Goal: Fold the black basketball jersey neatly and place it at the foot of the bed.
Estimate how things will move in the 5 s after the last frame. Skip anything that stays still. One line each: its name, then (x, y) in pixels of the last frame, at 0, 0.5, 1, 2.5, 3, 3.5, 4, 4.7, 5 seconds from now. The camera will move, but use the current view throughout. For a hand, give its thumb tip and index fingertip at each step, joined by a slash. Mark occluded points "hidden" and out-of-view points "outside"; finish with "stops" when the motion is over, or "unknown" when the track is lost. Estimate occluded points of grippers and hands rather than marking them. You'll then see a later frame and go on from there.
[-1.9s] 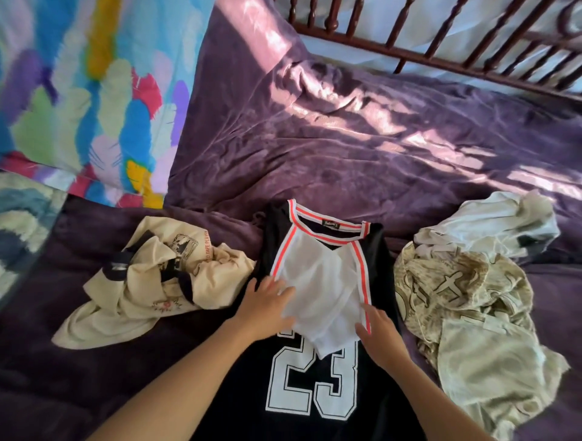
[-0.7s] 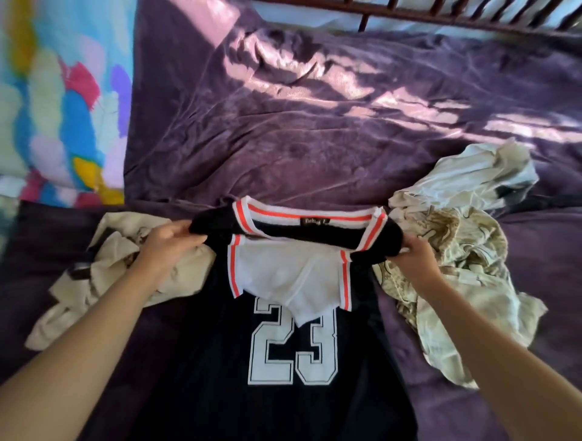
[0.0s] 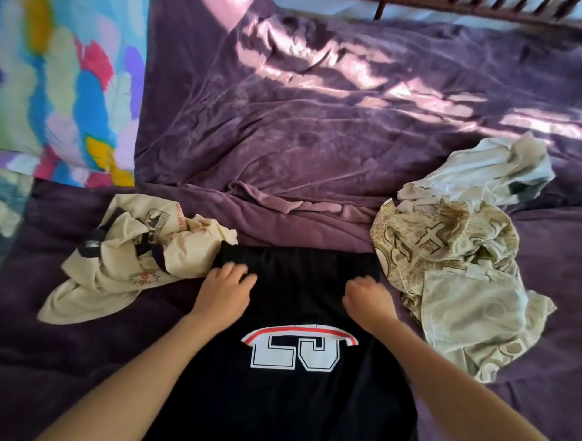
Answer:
black basketball jersey: (296, 346) (287, 359) (286, 411) (293, 368) (277, 369) (244, 367) (231, 349) (325, 351) (535, 430)
left hand: (242, 297)/(246, 287) (229, 286)/(238, 262) outside/(200, 415) outside/(249, 387) (258, 401)/(250, 366) (197, 383)/(185, 343) outside/(216, 390) (260, 385)/(293, 353) outside
right hand: (347, 292)/(351, 295) (374, 306)/(372, 279) outside/(366, 428) (387, 392)/(425, 375) (351, 385)/(355, 382) (263, 402)/(265, 377) outside/(244, 403) outside/(370, 389) outside

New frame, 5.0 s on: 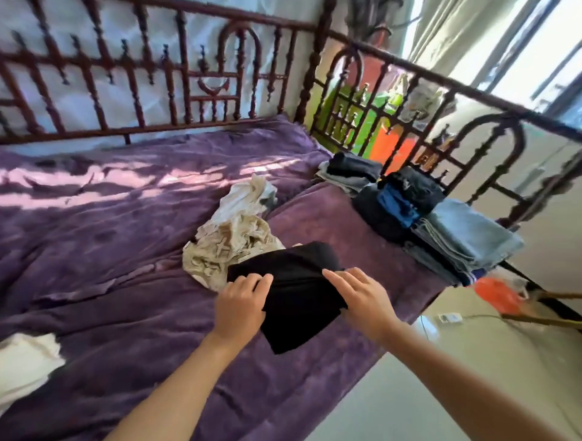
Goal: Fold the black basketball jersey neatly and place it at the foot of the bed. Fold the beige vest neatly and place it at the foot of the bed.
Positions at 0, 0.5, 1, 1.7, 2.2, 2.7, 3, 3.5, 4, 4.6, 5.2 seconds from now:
black basketball jersey: (291, 293) (391, 259) (368, 216) (341, 185) (367, 162) (367, 162) (367, 162) hidden hidden hidden hidden
left hand: (247, 317)/(265, 276) (378, 286)/(399, 248) (358, 232)/(370, 201) (342, 194)/(341, 175) (368, 184)/(354, 165) (361, 169)/(351, 152) (355, 176)/(340, 157) (418, 357)/(407, 371) outside unknown
right hand: (338, 298)/(324, 266) (471, 249)/(458, 231) (420, 207)/(416, 184) (378, 155)/(370, 147) (377, 178)/(372, 166) (379, 160)/(373, 154) (372, 157)/(361, 145) (375, 235)/(352, 217) (321, 286)/(288, 270) outside outside

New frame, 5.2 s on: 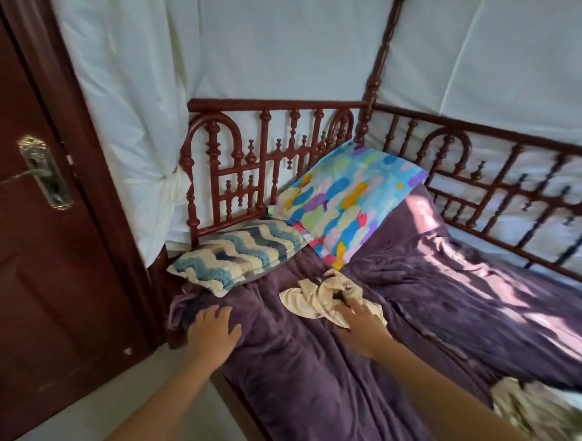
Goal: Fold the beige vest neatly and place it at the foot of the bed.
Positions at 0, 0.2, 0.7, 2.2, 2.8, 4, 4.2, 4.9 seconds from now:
beige vest with dark trim: (329, 298) (329, 298) (329, 307) (309, 256) (341, 180) (442, 201) (438, 211) (405, 221)
left hand: (239, 319)/(228, 300) (272, 311)/(264, 295) (289, 282)/(287, 276) (306, 181)/(312, 167) (323, 79)/(319, 85) (395, 53)/(406, 29) (384, 86)/(411, 61) (366, 104)/(383, 104)
right hand: (339, 326)/(333, 304) (367, 295)/(368, 277) (349, 292)/(351, 281) (315, 193)/(322, 175) (367, 62)/(367, 58) outside outside (556, 75)/(560, 71)

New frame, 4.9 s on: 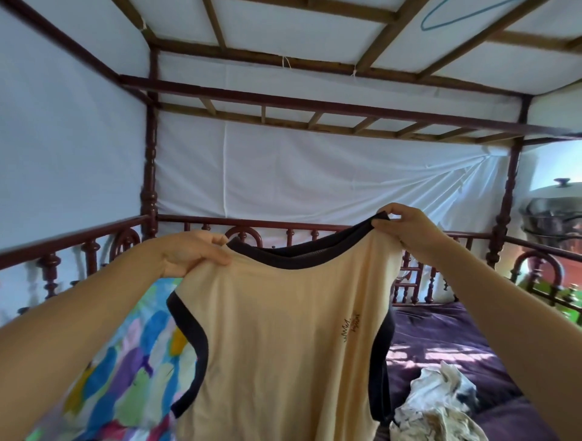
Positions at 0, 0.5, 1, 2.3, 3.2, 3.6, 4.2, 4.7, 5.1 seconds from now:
beige vest with dark trim: (284, 355) (278, 349) (292, 327) outside outside outside outside outside outside
left hand: (240, 275)/(239, 258) (230, 240)/(241, 235) (228, 162)/(231, 153) outside outside outside outside outside outside
right hand: (370, 223)/(375, 222) (377, 217)/(382, 214) (428, 182)/(428, 172) outside outside outside outside outside outside

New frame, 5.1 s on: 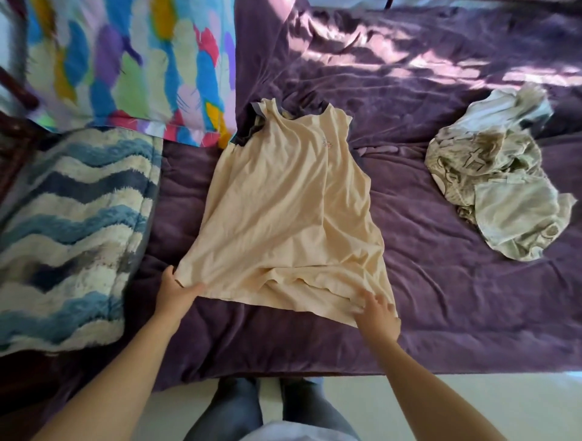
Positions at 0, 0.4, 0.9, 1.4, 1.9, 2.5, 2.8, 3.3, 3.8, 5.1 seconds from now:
beige vest with dark trim: (291, 214) (290, 213) (296, 218) (287, 213) (281, 242) (293, 252) (293, 252) (293, 252) (300, 240) (296, 278)
left hand: (205, 284)/(174, 266) (202, 277)/(198, 275) (242, 292)/(212, 276) (186, 279)/(188, 278) (145, 358)/(145, 349) (180, 331)/(175, 318) (220, 261)/(214, 252) (246, 163)/(242, 159) (260, 130)/(244, 127) (244, 170)/(238, 164)
right hand: (360, 310)/(364, 290) (401, 300)/(391, 306) (428, 341)/(425, 342) (426, 319)/(423, 321) (438, 364)/(431, 372) (393, 316)/(390, 309) (366, 257)/(364, 253) (346, 160)/(347, 151) (346, 138)/(349, 141) (349, 177)/(346, 162)

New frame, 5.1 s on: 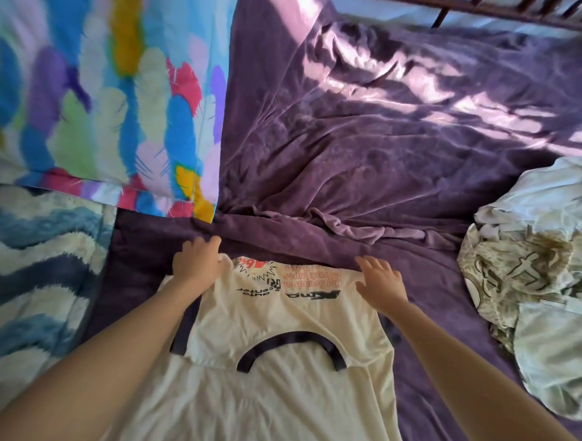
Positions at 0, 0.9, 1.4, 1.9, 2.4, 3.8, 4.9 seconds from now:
beige vest with dark trim: (277, 364) (263, 388) (255, 411) (253, 419) (258, 393) (247, 427) (185, 424)
left hand: (220, 255)/(215, 242) (155, 321)/(165, 313) (155, 401)/(165, 371) (174, 365)/(167, 362) (140, 351)/(123, 352) outside outside
right hand: (357, 275)/(355, 250) (386, 363)/(404, 367) (380, 426)/(377, 407) (370, 372)/(358, 360) (418, 369)/(414, 361) outside outside

